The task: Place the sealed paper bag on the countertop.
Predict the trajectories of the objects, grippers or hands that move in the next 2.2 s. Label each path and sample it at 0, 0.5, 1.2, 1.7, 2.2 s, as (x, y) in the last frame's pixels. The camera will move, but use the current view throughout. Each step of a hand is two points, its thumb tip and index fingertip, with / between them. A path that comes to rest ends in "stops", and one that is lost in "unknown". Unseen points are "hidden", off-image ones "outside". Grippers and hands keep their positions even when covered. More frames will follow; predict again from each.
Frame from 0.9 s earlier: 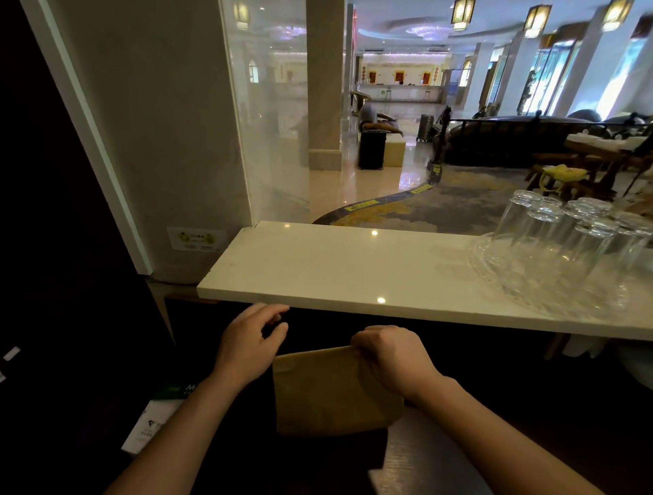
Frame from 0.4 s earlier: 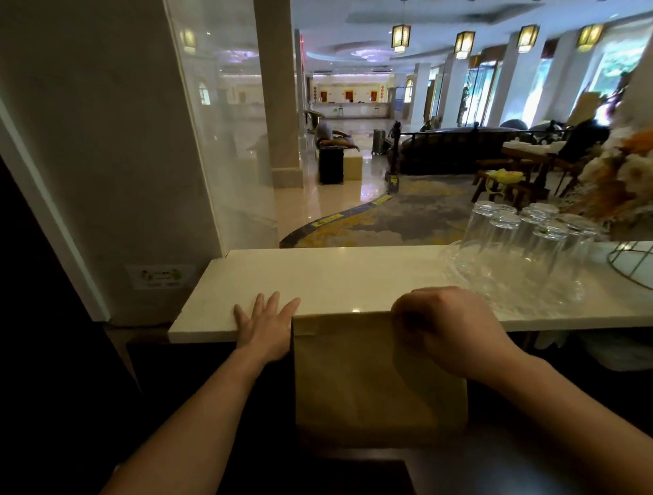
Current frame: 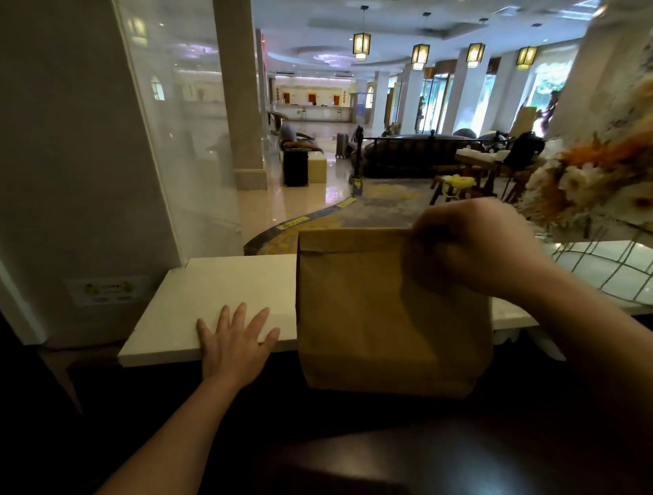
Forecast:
brown paper bag: (391, 313) (364, 262) (344, 253) (340, 258) (340, 257)
right hand: (434, 240)/(407, 228) (410, 198)/(387, 192) (373, 197)/(361, 194) (364, 202)/(353, 201) (357, 215)/(349, 194)

